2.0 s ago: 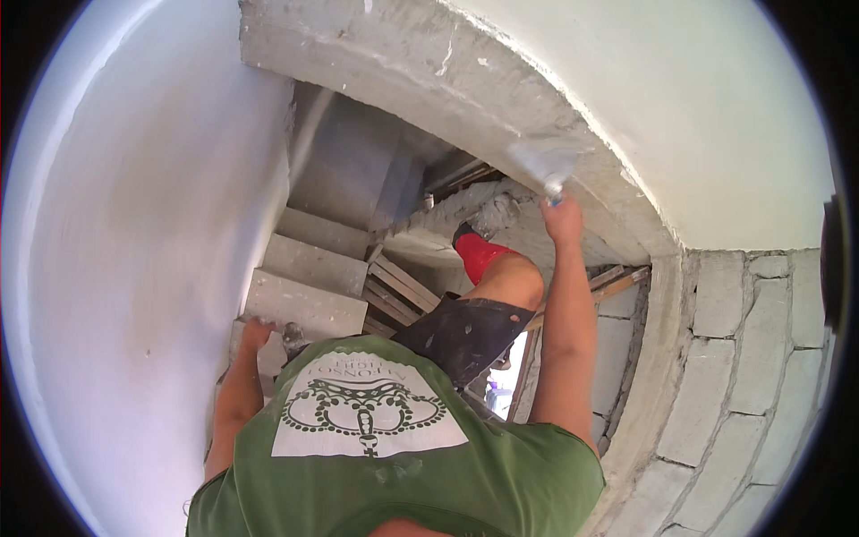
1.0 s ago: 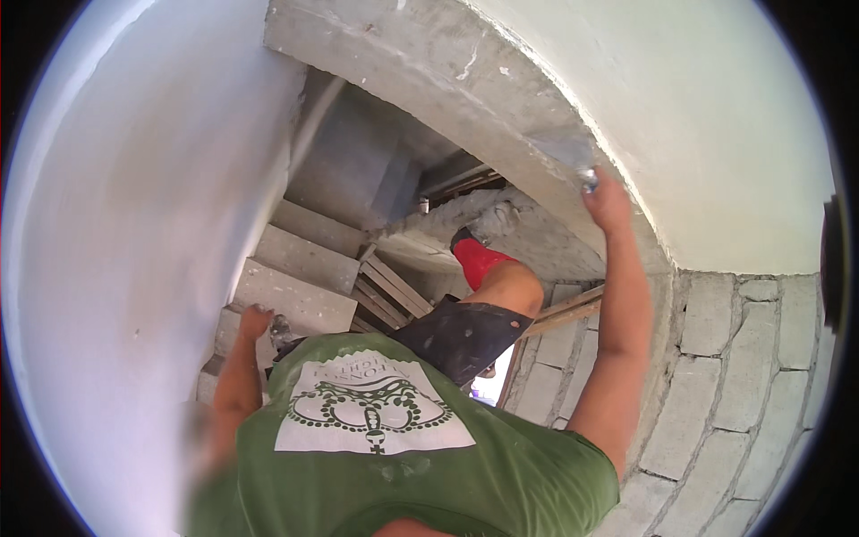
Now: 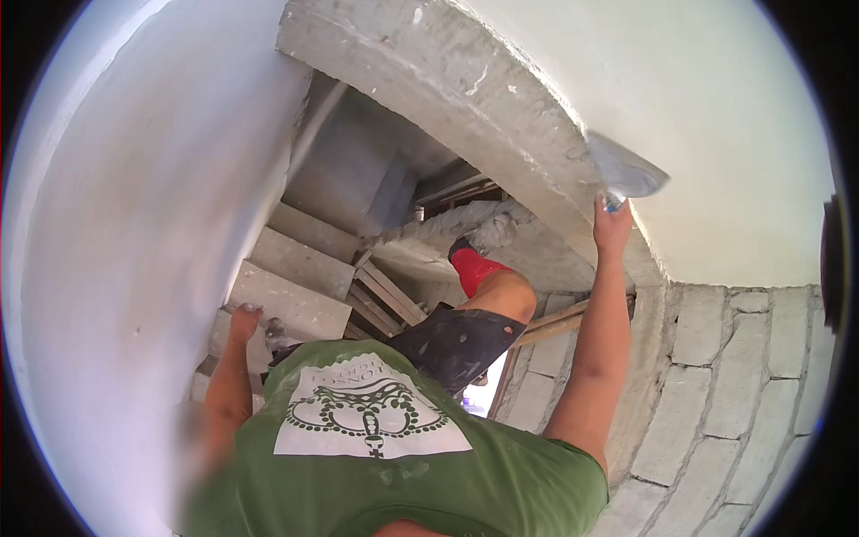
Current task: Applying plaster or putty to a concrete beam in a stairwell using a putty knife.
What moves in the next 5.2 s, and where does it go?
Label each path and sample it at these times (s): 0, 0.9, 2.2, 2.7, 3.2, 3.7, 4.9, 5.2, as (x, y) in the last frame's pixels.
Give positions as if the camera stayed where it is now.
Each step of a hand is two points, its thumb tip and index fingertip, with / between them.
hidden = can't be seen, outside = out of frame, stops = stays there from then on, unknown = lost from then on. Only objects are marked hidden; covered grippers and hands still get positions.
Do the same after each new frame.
wide metal putty knife: (623, 173) (476, 16) (398, 56) (393, 11) outside (337, 12) (575, 218) (553, 176)
left hand: (260, 309)/(254, 311) (262, 308)/(257, 311) (264, 341)/(254, 343) (254, 345)/(246, 347) (255, 348)/(246, 350) (252, 354)/(245, 357) (327, 230)/(322, 225) (517, 221)/(517, 209)
right hand: (590, 201)/(604, 192) (471, 66)/(488, 58) (424, 82)/(443, 68) (407, 60)/(430, 50) (384, 35)/(409, 22) (364, 43)/(385, 30) (530, 237)/(530, 235) (528, 242)/(540, 225)

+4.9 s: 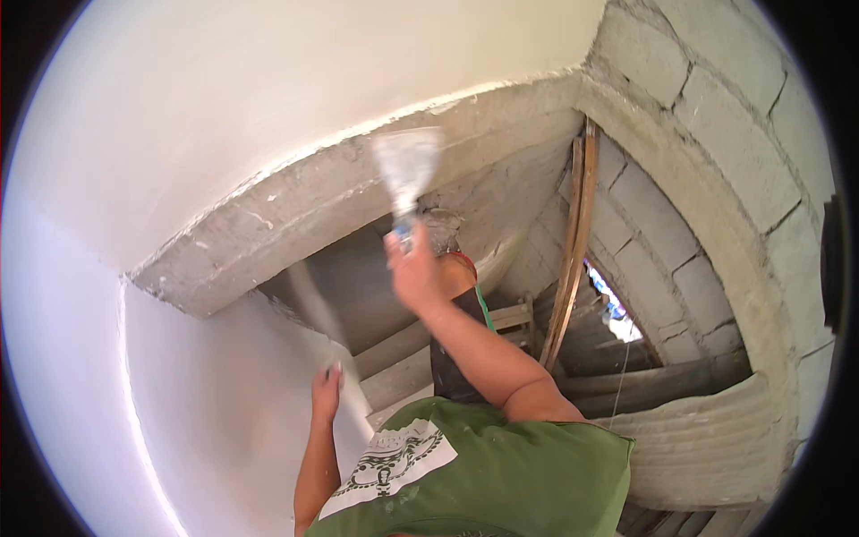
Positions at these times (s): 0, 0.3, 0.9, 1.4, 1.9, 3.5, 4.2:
wide metal putty knife: (405, 176) (336, 199) (375, 148) (371, 128) (372, 136) (404, 110) (447, 109)
left hand: (336, 368)/(337, 366) (361, 251)/(362, 238) (348, 186)/(331, 182) (336, 156)/(324, 145) (338, 162)/(327, 151) (392, 161)/(382, 147) (421, 132)/(409, 121)
right hand: (395, 236)/(403, 228) (375, 256)/(383, 224) (467, 258)/(472, 234) (556, 425)/(561, 419) (609, 364)/(613, 354) (692, 190)/(704, 185) (694, 189)/(706, 185)

